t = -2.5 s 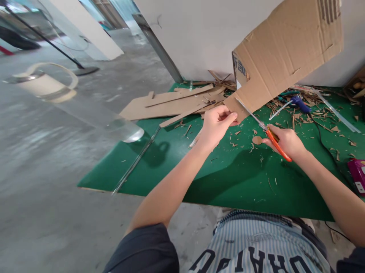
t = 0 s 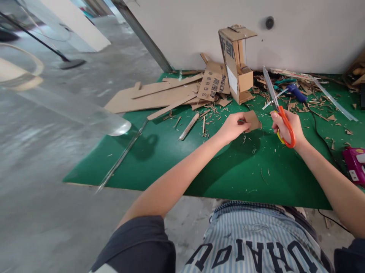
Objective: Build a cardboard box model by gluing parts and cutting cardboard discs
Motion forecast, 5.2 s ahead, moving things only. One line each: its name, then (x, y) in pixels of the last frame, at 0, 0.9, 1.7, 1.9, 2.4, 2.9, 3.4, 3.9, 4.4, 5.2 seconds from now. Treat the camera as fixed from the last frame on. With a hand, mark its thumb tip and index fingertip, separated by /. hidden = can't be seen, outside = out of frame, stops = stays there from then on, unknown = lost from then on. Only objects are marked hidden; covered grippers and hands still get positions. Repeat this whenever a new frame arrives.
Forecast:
orange and yellow scissors: (279, 112) (268, 113) (274, 110) (275, 111) (275, 109) (272, 115) stops
small cardboard piece: (252, 121) (256, 138) (254, 130) (253, 129) (241, 104) (252, 81) (249, 83) (248, 85) (248, 88) hidden
cardboard disc: hidden hidden (256, 124) (255, 123) (238, 104) (250, 79) (248, 81) (247, 81) (247, 80) hidden
left hand: (251, 126)/(252, 122) (252, 136)/(264, 134) (256, 126)/(258, 125) (255, 124)/(256, 124) (242, 104)/(241, 103) (255, 78)/(254, 81) (252, 81)/(249, 88) (250, 79)/(247, 88) (253, 78)/(243, 92) unknown
right hand: (270, 114)/(271, 118) (258, 123)/(265, 122) (261, 118)/(267, 115) (267, 114)/(268, 114) (269, 126)/(266, 109) (262, 132)/(264, 112) (267, 131)/(260, 116) (256, 127)/(266, 125) (258, 124)/(268, 133) (260, 124)/(271, 135)

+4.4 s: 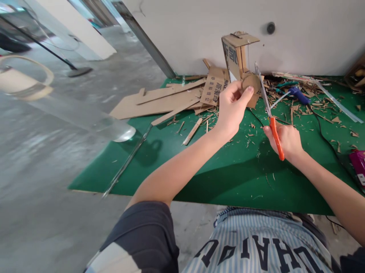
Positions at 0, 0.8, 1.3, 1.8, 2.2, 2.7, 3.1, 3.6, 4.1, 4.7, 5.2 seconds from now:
right hand: (262, 127)/(272, 136) (265, 128)/(276, 138) (262, 130)/(275, 138) (264, 131)/(274, 140) (265, 128)/(271, 138) (264, 128)/(274, 138) (264, 129)/(276, 139) (264, 130)/(272, 139) (269, 130)/(266, 131) (266, 132)/(268, 137) (266, 131)/(268, 135)

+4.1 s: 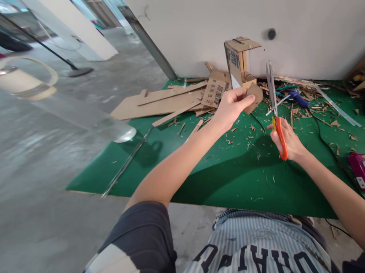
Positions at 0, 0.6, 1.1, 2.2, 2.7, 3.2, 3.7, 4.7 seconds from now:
small cardboard piece: (253, 101) (252, 96) (251, 98) (249, 97) (248, 93) (246, 97) stops
cardboard disc: (254, 94) (252, 90) (254, 92) (252, 92) (250, 91) (247, 93) stops
left hand: (257, 95)/(251, 101) (258, 87)/(250, 96) (260, 93)/(255, 96) (256, 93)/(252, 93) (253, 94)/(249, 97) (251, 96)/(245, 96) (250, 97)/(247, 99) (252, 99)/(245, 102)
right hand: (270, 132)/(267, 133) (266, 134)/(269, 139) (267, 133)/(268, 138) (265, 134)/(273, 139) (263, 145)/(265, 134) (269, 146)/(263, 133) (269, 144)/(263, 135) (265, 136)/(272, 141)

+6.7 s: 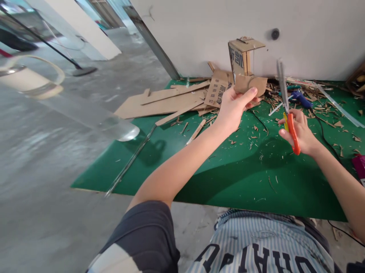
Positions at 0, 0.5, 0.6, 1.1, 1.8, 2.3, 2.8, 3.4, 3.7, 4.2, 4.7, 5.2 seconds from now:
orange and yellow scissors: (288, 114) (281, 119) (280, 119) (280, 119) (280, 120) (279, 120) (278, 121) stops
left hand: (259, 87)/(255, 89) (255, 85)/(252, 87) (256, 86)/(252, 88) (258, 88)/(255, 90) (259, 90)/(256, 92) (262, 92)/(257, 93) (260, 90)/(258, 91) (261, 90)/(257, 91) (261, 89)/(256, 93) (262, 91)/(256, 94) (260, 89)/(252, 94) (261, 90)/(252, 96)
right hand: (277, 133)/(278, 125) (276, 136)/(274, 134) (276, 136)/(274, 134) (276, 135)/(274, 133) (276, 136)/(274, 134) (275, 133)/(278, 139) (271, 133)/(279, 140) (274, 137)/(271, 135) (276, 138)/(271, 136) (271, 133)/(278, 139) (272, 136)/(272, 136) (272, 138)/(271, 135)

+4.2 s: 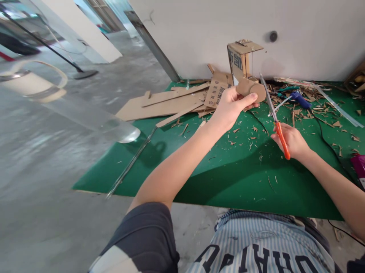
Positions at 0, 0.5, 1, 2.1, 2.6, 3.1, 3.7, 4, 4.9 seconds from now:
orange and yellow scissors: (276, 121) (277, 121) (275, 122) (274, 119) (285, 115) (294, 110) (278, 120) stops
small cardboard piece: (247, 88) (245, 88) (246, 87) (254, 100) (265, 120) (276, 114) (247, 81) (248, 79) (254, 87)
cardboard disc: (258, 93) (255, 93) (255, 94) (260, 108) (270, 129) (261, 113) (249, 91) (247, 89) (252, 97)
left hand: (260, 93)/(255, 96) (258, 91)/(251, 96) (260, 92)/(251, 98) (265, 113)/(259, 110) (268, 133)/(262, 131) (277, 121)/(270, 126) (252, 86)/(247, 94) (253, 85)/(245, 95) (254, 95)/(249, 101)
right hand: (271, 134)/(278, 140) (271, 136)/(272, 137) (271, 138)/(270, 135) (267, 133)/(270, 133) (270, 131)/(272, 131) (276, 123)/(277, 125) (274, 137)/(274, 132) (273, 139)/(275, 136) (274, 138)/(274, 136)

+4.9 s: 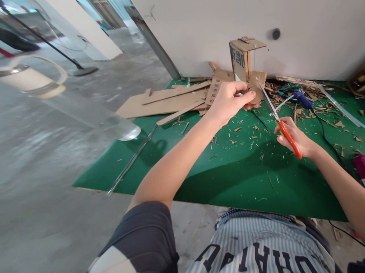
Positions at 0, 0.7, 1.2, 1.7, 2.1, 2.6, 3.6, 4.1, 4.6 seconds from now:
orange and yellow scissors: (279, 121) (278, 122) (279, 121) (277, 120) (277, 121) (277, 120) (304, 114) (298, 108) (281, 119)
small cardboard piece: (257, 85) (257, 85) (260, 84) (258, 84) (252, 79) (242, 65) (287, 117) (275, 101) (255, 74)
cardboard disc: (254, 96) (256, 94) (259, 95) (256, 95) (251, 90) (243, 78) (278, 121) (266, 106) (248, 83)
left hand: (256, 94)/(251, 100) (260, 92)/(247, 100) (262, 93)/(256, 99) (259, 93)/(251, 100) (258, 88)/(246, 96) (248, 73)/(243, 83) (283, 128)/(279, 126) (269, 106)/(267, 113) (249, 83)/(249, 90)
right hand: (276, 138)/(275, 135) (271, 135)/(279, 139) (273, 130)/(277, 136) (272, 133)/(277, 136) (270, 136)/(276, 135) (270, 133)/(275, 135) (280, 122)/(280, 125) (288, 115)/(282, 124) (275, 132)/(279, 137)

